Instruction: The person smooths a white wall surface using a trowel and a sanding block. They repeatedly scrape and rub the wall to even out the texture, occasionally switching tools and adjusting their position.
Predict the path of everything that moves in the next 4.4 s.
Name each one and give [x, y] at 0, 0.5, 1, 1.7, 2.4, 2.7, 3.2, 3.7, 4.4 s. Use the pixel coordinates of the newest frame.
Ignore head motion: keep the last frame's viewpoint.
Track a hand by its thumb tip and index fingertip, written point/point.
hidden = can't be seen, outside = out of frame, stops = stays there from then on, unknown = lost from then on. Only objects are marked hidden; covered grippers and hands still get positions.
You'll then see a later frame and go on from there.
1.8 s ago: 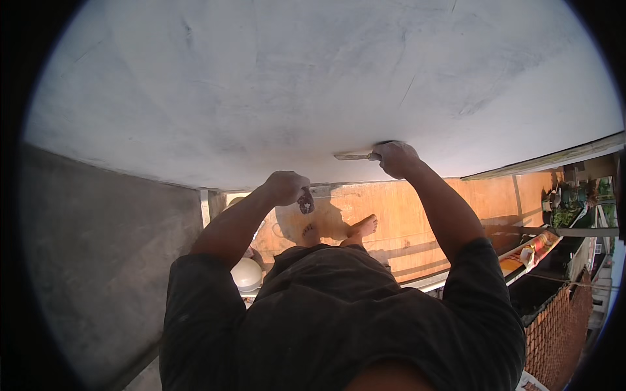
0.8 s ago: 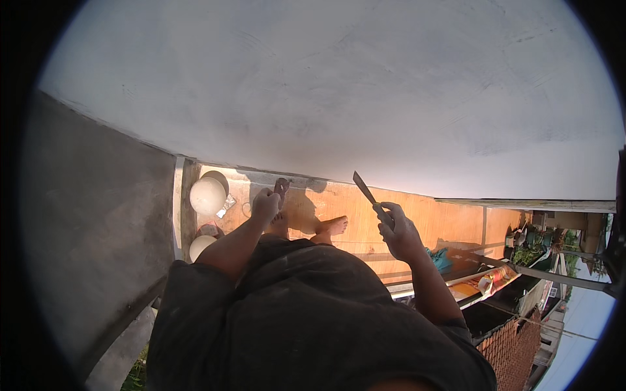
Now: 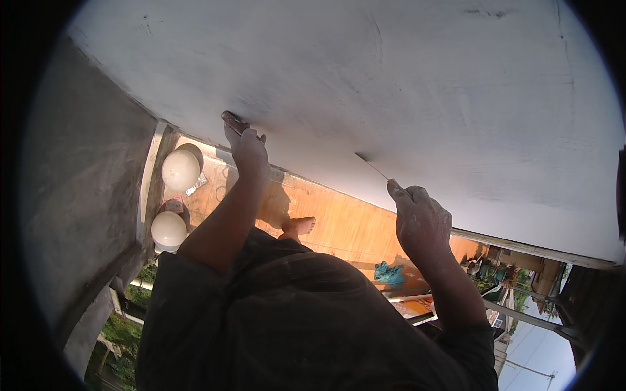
metal putty knife: [388, 180] [402, 196] [402, 198] [408, 195] [396, 184] [385, 183] [392, 184] [380, 184] [372, 179]
reddish-brown sandpaper piece: [238, 124] [372, 202] [393, 205] [400, 201] [388, 191] [379, 191] [384, 192] [375, 191] [365, 187]
left hand: [253, 131]/[230, 114] [366, 228]/[372, 185] [393, 230]/[388, 175] [395, 227]/[385, 171] [385, 221]/[375, 168] [380, 217]/[368, 167] [381, 215]/[367, 168] [370, 209]/[356, 165] [360, 205]/[352, 162]
right hand: [408, 203]/[400, 184] [412, 231]/[413, 192] [414, 230]/[413, 197] [419, 220]/[418, 193] [409, 213]/[408, 187] [399, 209]/[398, 183] [397, 208]/[398, 182] [386, 200]/[385, 174] [379, 199]/[381, 177]

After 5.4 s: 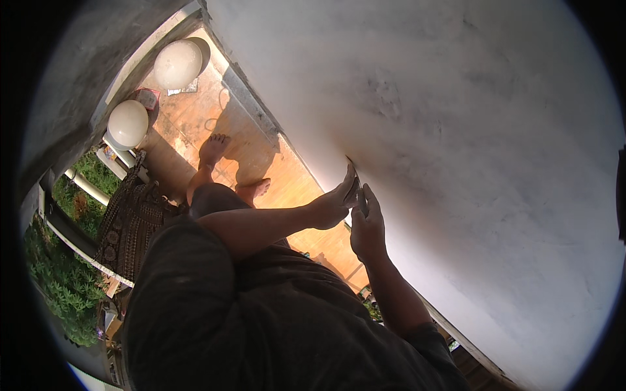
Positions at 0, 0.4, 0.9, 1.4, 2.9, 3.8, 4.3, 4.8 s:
metal putty knife: [359, 188] [349, 186] [347, 180] [335, 172] [383, 213] [328, 141] [371, 199] [392, 203]
reddish-brown sandpaper piece: [352, 193] [343, 189] [341, 185] [331, 177] [373, 226] hidden hidden hidden
left hand: [347, 207]/[352, 165] [345, 203]/[346, 163] [337, 196]/[340, 159] [331, 179]/[332, 156] [354, 234]/[378, 198] [329, 163]/[325, 139] [334, 225]/[370, 185] [348, 232]/[385, 186]
right hand: [358, 214]/[369, 191] [347, 211]/[357, 186] [341, 199]/[349, 178] [329, 182]/[338, 162] [376, 231]/[386, 211] [324, 159]/[329, 142] [360, 231]/[371, 203] [388, 231]/[392, 202]

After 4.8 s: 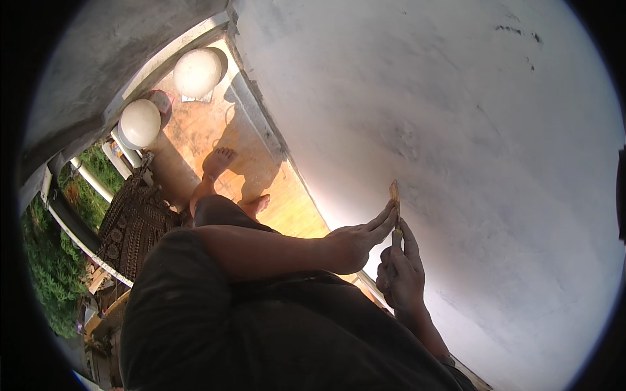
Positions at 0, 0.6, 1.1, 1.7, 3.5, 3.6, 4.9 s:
metal putty knife: [397, 225] [312, 152] [337, 137] [325, 130] [322, 259] [321, 258] [346, 235]
reddish-brown sandpaper piece: hidden hidden hidden hidden [353, 218] [352, 216] [356, 242]
left hand: [357, 248]/[392, 210] [302, 181]/[310, 146] [316, 172]/[331, 130] [320, 159]/[322, 121] [360, 220]/[354, 189] [359, 218]/[351, 187] [354, 247]/[355, 237]
right hand: [394, 247]/[396, 224] [312, 159]/[310, 148] [331, 155]/[334, 138] [322, 148]/[323, 133] [316, 265]/[322, 257] [318, 265]/[317, 261] [339, 261]/[346, 240]

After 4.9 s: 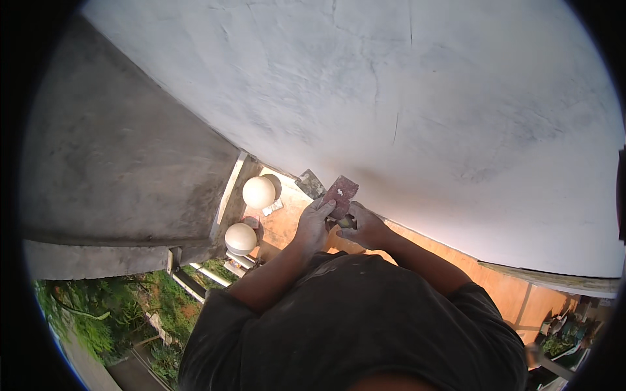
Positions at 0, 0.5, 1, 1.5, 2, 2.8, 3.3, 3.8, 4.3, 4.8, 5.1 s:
metal putty knife: [320, 195] [317, 179] [273, 148] [144, 54] [151, 51] [153, 46] [153, 45] [155, 48] [154, 46] [217, 86] [256, 85]
reddish-brown sandpaper piece: [337, 197] [345, 192] [369, 195] [381, 123] [359, 113] [356, 116] [444, 135] [473, 140] [410, 128] [344, 128] [412, 114]
left hand: [333, 201]/[339, 196] [331, 193]/[336, 193] [268, 163]/[278, 141] [162, 49]/[151, 37] [165, 44]/[156, 30] [167, 44]/[155, 28] [168, 42]/[154, 28] [168, 43]/[155, 29] [169, 41]/[157, 28] [228, 101]/[239, 94] [271, 97]/[280, 89]
right hand: [340, 224]/[342, 205] [352, 192]/[349, 184] [366, 197]/[372, 189] [373, 119]/[417, 136] [348, 101]/[401, 116] [339, 95]/[399, 124] [407, 107]/[456, 148] [433, 111]/[477, 148] [367, 106]/[414, 118] [315, 101]/[371, 106] [340, 102]/[404, 104]

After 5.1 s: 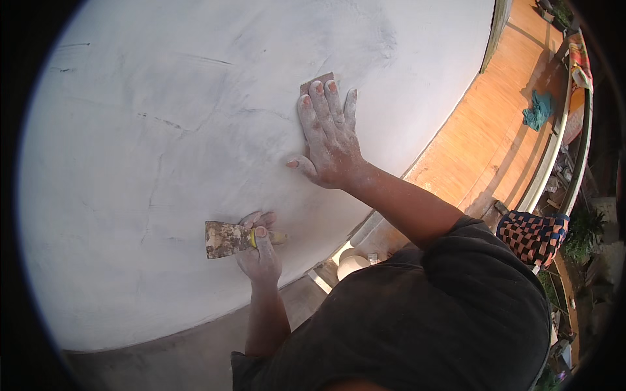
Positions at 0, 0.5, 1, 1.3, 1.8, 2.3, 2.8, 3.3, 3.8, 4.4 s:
reddish-brown sandpaper piece: [319, 98] [344, 144] [307, 107] [329, 122] [316, 63] [344, 123] [321, 101] [314, 96] [344, 137] [293, 100]
right hand: [289, 165]/[307, 103] [310, 181]/[311, 129] [310, 176]/[305, 114] [311, 164]/[308, 103] [329, 120]/[307, 101] [320, 152]/[305, 124] [308, 172]/[298, 119] [315, 174]/[310, 123] [320, 178]/[307, 134] [310, 181]/[295, 140]

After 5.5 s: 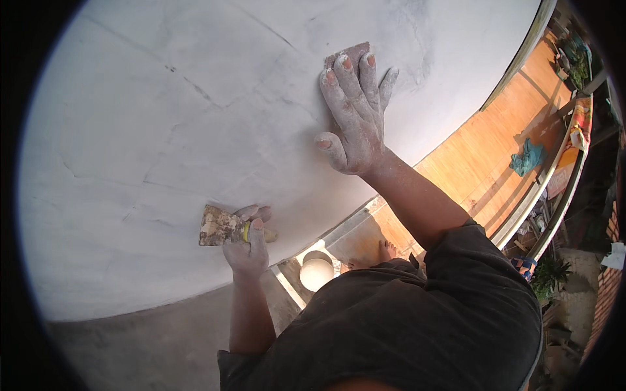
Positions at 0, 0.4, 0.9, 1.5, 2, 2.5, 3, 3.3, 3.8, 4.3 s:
reddish-brown sandpaper piece: [346, 72] [348, 62] [358, 135] [316, 89] [311, 126] [335, 164] [336, 109] [355, 124] [347, 48] [351, 14]
right hand: [324, 152]/[333, 96] [325, 152]/[331, 97] [326, 165]/[326, 124] [309, 175]/[311, 127] [293, 187]/[290, 143] [300, 191]/[294, 153] [310, 162]/[310, 107] [316, 152]/[325, 93] [308, 121]/[328, 48] [314, 106]/[344, 32]

